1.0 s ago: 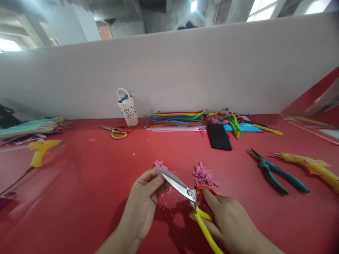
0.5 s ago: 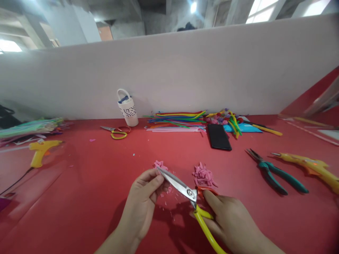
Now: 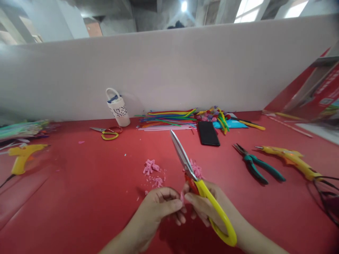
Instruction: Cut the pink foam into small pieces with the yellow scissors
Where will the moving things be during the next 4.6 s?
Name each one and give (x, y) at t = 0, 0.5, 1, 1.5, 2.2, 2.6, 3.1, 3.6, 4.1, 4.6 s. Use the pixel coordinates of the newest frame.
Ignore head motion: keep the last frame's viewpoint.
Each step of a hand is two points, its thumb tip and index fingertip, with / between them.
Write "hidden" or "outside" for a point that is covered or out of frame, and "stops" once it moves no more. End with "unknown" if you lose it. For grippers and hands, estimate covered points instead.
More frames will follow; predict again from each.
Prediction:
large yellow-handled scissors: (194, 179) (192, 178) (188, 187) (185, 193) (182, 199) stops
small pink foam piece: (182, 198) (179, 197) (182, 202) (156, 174) (150, 173) stops
left hand: (182, 200)/(185, 204) (180, 202)/(178, 205) (184, 208)/(184, 207) (158, 178)/(159, 180) (152, 176)/(154, 177) (152, 177)/(155, 178) (153, 176)/(154, 178) stops
right hand: (183, 193)/(184, 194) (185, 193)/(187, 192) (184, 203)/(191, 203) (185, 206)/(193, 201) (183, 210)/(192, 207) (182, 211)/(191, 209) stops

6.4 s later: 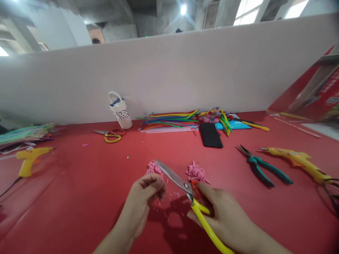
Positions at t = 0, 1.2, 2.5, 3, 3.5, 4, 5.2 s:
large yellow-handled scissors: (191, 195) (186, 201) (193, 187) (191, 187) (200, 179) (201, 179) (212, 161)
small pink foam piece: (162, 177) (152, 174) (167, 184) (185, 202) (188, 198) (182, 198) hidden
left hand: (163, 182)/(163, 185) (156, 178)/(157, 177) (167, 188)/(168, 189) (182, 198)/(186, 211) (175, 189)/(173, 204) (185, 201)/(181, 204) (155, 172)/(159, 173)
right hand: (190, 209)/(201, 206) (186, 213)/(195, 209) (187, 199)/(196, 206) (189, 205)/(191, 206) (189, 190)/(192, 195) (189, 189)/(193, 196) (209, 173)/(210, 177)

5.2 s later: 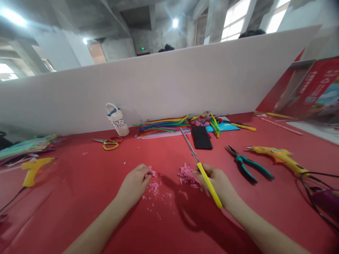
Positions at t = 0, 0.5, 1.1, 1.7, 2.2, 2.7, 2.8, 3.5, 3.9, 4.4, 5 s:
large yellow-handled scissors: (198, 162) (192, 169) (185, 179) (179, 182) (171, 183) (174, 187) (180, 186) (178, 197) stops
small pink foam piece: hidden hidden hidden (167, 194) (165, 190) (163, 186) (158, 183) (147, 176) (145, 176) stops
left hand: (149, 175)/(153, 176) (150, 172)/(152, 173) (172, 191)/(169, 189) (167, 198)/(170, 193) (172, 200)/(172, 198) (165, 191)/(163, 189) (161, 187)/(158, 185) (150, 179)/(149, 180) (148, 179)/(148, 177) stops
right hand: (195, 173)/(197, 177) (193, 179)/(195, 182) (185, 189)/(191, 192) (178, 194)/(185, 195) (170, 195)/(176, 196) (174, 196)/(186, 197) (178, 195)/(190, 196) (181, 206)/(188, 203) (180, 208)/(187, 203) (180, 208)/(187, 205) (182, 206)/(187, 205)

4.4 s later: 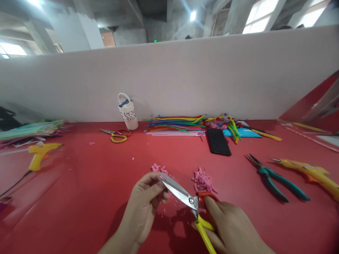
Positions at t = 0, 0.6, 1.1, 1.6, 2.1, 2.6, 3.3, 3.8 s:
large yellow-handled scissors: (195, 208) (195, 207) (195, 206) (206, 198) (200, 202) (197, 205) (197, 203) (195, 206)
small pink foam piece: (160, 179) (160, 178) (160, 177) (182, 195) (195, 213) (191, 207) (163, 179) (162, 179)
left hand: (165, 182)/(164, 179) (164, 183)/(164, 180) (164, 182)/(163, 179) (183, 200)/(179, 194) (201, 218)/(192, 212) (194, 210)/(191, 211) (165, 182)/(166, 182) (165, 182)/(167, 181)
right hand: (198, 220)/(207, 217) (201, 217)/(207, 217) (204, 216)/(211, 216) (198, 205)/(204, 213) (197, 214)/(205, 217) (198, 215)/(206, 219) (202, 213)/(206, 206) (201, 217)/(205, 210)

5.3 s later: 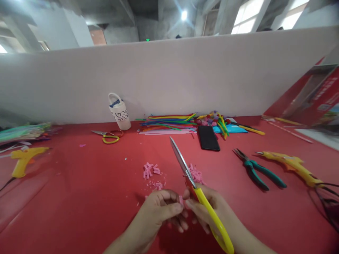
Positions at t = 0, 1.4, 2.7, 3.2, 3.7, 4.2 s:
large yellow-handled scissors: (195, 186) (185, 201) (190, 199) (191, 191) (190, 196) (191, 193)
small pink foam piece: (181, 201) (152, 175) (152, 175) (184, 209) (182, 208) (174, 192)
left hand: (184, 205)/(184, 206) (155, 181)/(157, 180) (155, 180)/(156, 180) (185, 215)/(184, 214) (186, 212)/(184, 214) (177, 197)/(174, 196)
right hand: (185, 199)/(186, 200) (188, 212)/(194, 208) (189, 208)/(199, 211) (186, 204)/(193, 206) (186, 212)/(190, 211) (185, 207)/(198, 207)

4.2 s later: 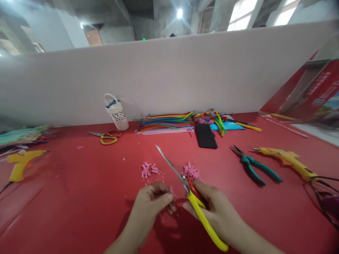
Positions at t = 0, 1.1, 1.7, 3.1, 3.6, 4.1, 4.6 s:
large yellow-handled scissors: (189, 191) (181, 199) (181, 199) (187, 192) (181, 198) (180, 200) (180, 201)
small pink foam piece: (171, 190) (147, 175) (147, 174) (169, 188) (149, 173) (148, 175) (146, 174)
left hand: (174, 195)/(172, 195) (151, 179)/(152, 177) (149, 179)/(151, 175) (171, 191)/(169, 192) (151, 177)/(152, 176) stops
right hand: (183, 205)/(195, 204) (185, 208)/(192, 206) (187, 208)/(194, 207) (182, 204)/(193, 205) (181, 211)/(189, 205) (181, 212)/(187, 205) (181, 213)/(186, 207)

